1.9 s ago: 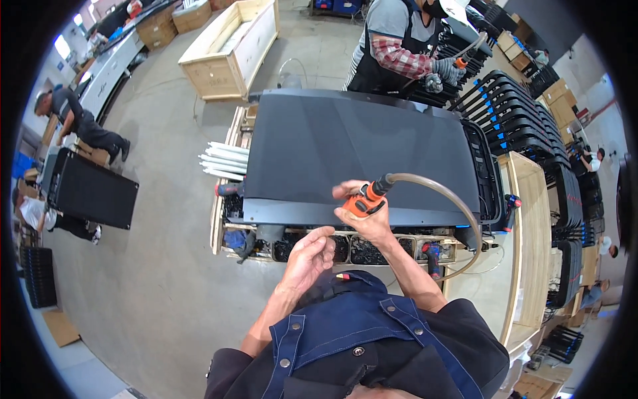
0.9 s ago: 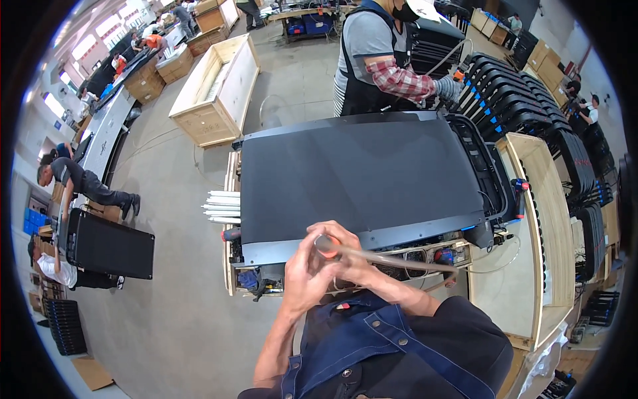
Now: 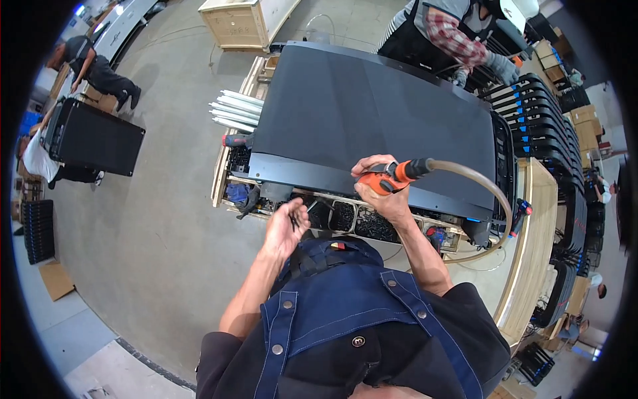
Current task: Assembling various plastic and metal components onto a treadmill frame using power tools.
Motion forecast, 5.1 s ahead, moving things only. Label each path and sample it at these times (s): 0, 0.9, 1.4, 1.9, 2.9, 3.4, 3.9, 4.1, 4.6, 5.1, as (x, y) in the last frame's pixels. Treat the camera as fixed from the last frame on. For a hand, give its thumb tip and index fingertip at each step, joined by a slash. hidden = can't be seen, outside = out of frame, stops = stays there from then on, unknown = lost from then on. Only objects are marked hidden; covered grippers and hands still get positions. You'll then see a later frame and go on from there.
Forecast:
orange pneumatic screwdriver: (387, 179) (401, 186) (381, 187) (307, 172) (277, 156) (319, 173) (444, 285) (460, 284) (468, 253) hidden
left hand: (293, 200)/(300, 199) (309, 210)/(318, 213) (294, 205)/(307, 207) (264, 178)/(283, 179) (272, 196)/(280, 211) (282, 207)/(290, 217) (348, 222)/(351, 226) (349, 215)/(350, 218) (355, 209)/(358, 209) (359, 249)/(355, 249)
right hand: (356, 185)/(365, 165) (397, 187)/(399, 157) (372, 189)/(377, 158) (269, 180)/(285, 146) (240, 169)/(239, 148) (279, 176)/(294, 144) (437, 275)/(445, 279) (459, 274)/(465, 276) (472, 251)/(476, 252) (459, 240)/(463, 238)

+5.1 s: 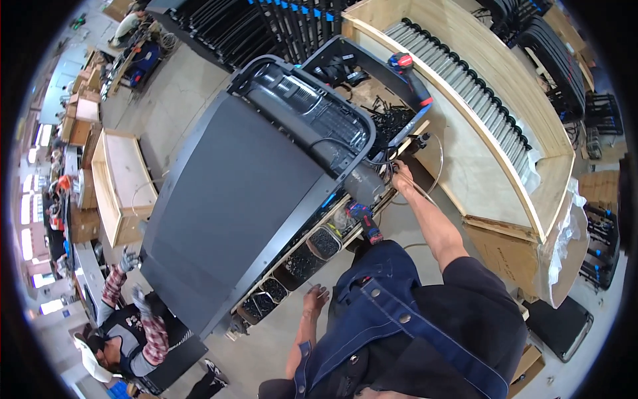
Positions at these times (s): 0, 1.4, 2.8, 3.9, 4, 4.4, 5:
silver roller with black pulley: hidden (499, 195) (456, 202) (385, 163) (393, 163) (403, 160) (387, 170)
small black drive belt: hidden hidden (408, 124) (356, 98) (371, 103) (386, 134) (389, 156)
left hand: (316, 287)/(319, 284) (379, 257)/(375, 263) (467, 214)/(457, 204) (382, 149)/(374, 148) (383, 140)/(370, 139) (399, 151)/(375, 144) (388, 159)/(370, 152)
right hand: (387, 173)/(391, 164) (490, 199)/(495, 212) (423, 109)/(413, 111) (365, 85)/(360, 92) (377, 82)/(369, 91) (389, 115)/(383, 124) (403, 155)/(404, 141)

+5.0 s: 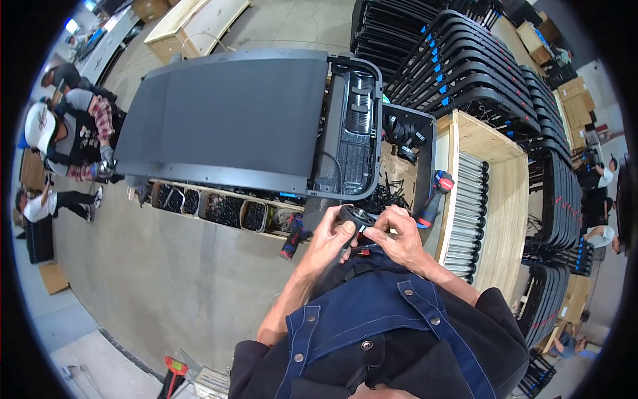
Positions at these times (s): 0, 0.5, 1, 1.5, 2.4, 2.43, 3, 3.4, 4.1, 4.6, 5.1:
silver roller with black pulley: (347, 229) (292, 79) (307, 49) (313, 69) (326, 114) (328, 115) (337, 118) (331, 128) hidden hidden hidden
small black drive belt: (359, 223) (375, 75) (368, 47) hidden hidden hidden hidden hidden hidden hidden hidden
long black bolt: hidden hidden hidden hidden hidden hidden hidden hidden hidden (404, 194) (332, 208)
left hand: (356, 224)/(353, 207) (367, 72)/(358, 63) (300, 65)/(296, 61) (267, 155)/(262, 154) (313, 200)/(309, 203) (316, 201)/(312, 203) (328, 194)/(321, 195) (322, 198)/(310, 199) (322, 198)/(311, 199) (322, 204)/(316, 195) (321, 207)/(323, 204)
right hand: (368, 234)/(379, 228) (367, 87)/(371, 89) (360, 35)/(362, 50) (288, 49)/(299, 60) (338, 54)/(350, 65) (340, 56)/(353, 67) (349, 55)/(355, 67) (372, 77)/(372, 77) (374, 192)/(375, 186) (407, 192)/(406, 190) (342, 213)/(342, 212)

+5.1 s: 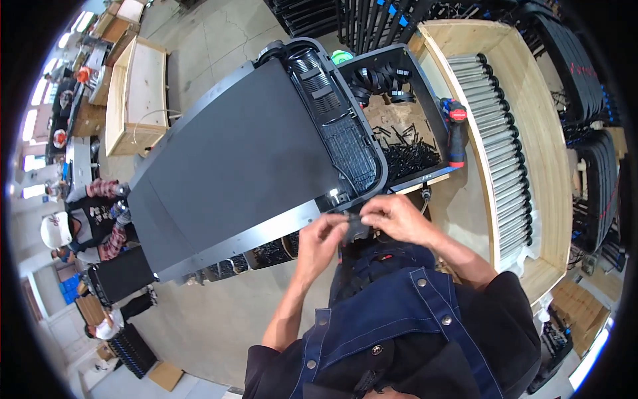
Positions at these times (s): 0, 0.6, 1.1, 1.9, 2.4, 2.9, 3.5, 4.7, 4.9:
blue cordless drill with long bit: (455, 123) (455, 123) (455, 123) (461, 114) (456, 115) (451, 187) (446, 169) (432, 147) (426, 159)
long black bolt: (355, 218) (347, 182) (343, 185) hidden hidden hidden hidden hidden hidden
left hand: (344, 225)/(344, 219) (322, 199)/(335, 192) (326, 208)/(333, 196) (332, 201)/(330, 198) (334, 199)/(335, 199) (333, 201)/(330, 201) (332, 202)/(332, 199) (282, 175)/(266, 162) (276, 200)/(262, 188)
right hand: (366, 219)/(366, 215) (361, 196)/(361, 193) (357, 200)/(353, 196) (450, 140)/(463, 132) (447, 128)/(460, 123) (442, 217)/(440, 198) (439, 201)/(435, 190) (435, 177)/(426, 168) (429, 183)/(421, 167)

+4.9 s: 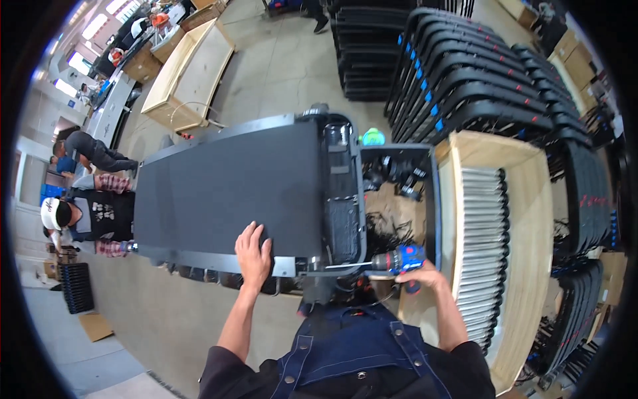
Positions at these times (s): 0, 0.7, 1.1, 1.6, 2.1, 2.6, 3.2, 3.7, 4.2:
black treadmill deck: (249, 195) (249, 195) (249, 195) (249, 195) (249, 195) (242, 191) (245, 186) (214, 231) (232, 166)
blue cordless drill with long bit: (404, 261) (456, 234) (445, 229) (431, 245) stops
left hand: (266, 242)/(259, 227) (268, 239)/(262, 226) (265, 241)/(256, 229) (276, 244)/(264, 230) (225, 263)/(217, 247) (189, 263)/(180, 243) (180, 257)/(180, 245) (130, 296)/(121, 289) (85, 227)/(74, 200)
right hand: (400, 281)/(400, 264) (441, 240)/(450, 234) (433, 245)/(448, 237) (402, 277)/(422, 267) (281, 312)/(285, 302) (267, 249)/(257, 251) (224, 269)/(225, 266) (174, 328)/(184, 302) (245, 232)/(242, 231)

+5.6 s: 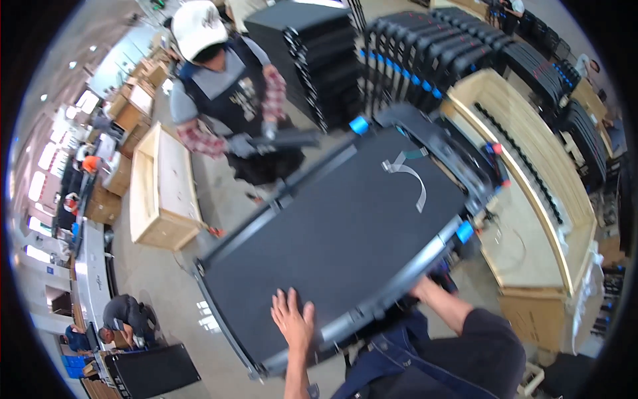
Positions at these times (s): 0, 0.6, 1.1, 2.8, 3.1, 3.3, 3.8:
compact blue and red cordless driver: hidden (440, 267) (435, 264) (467, 285) (470, 280) (467, 282) (457, 285)
left hand: (310, 304)/(292, 290) (292, 324)/(286, 320) (410, 308)/(403, 303) (395, 287)/(393, 288) (389, 273)/(387, 274) (380, 271)/(378, 272) (378, 270)/(377, 271)
right hand: (400, 266)/(391, 265) (440, 291)/(444, 274) (432, 278)/(443, 259) (478, 287)/(473, 283) (480, 284)/(473, 280) (477, 287)/(466, 273) (469, 289)/(455, 274)

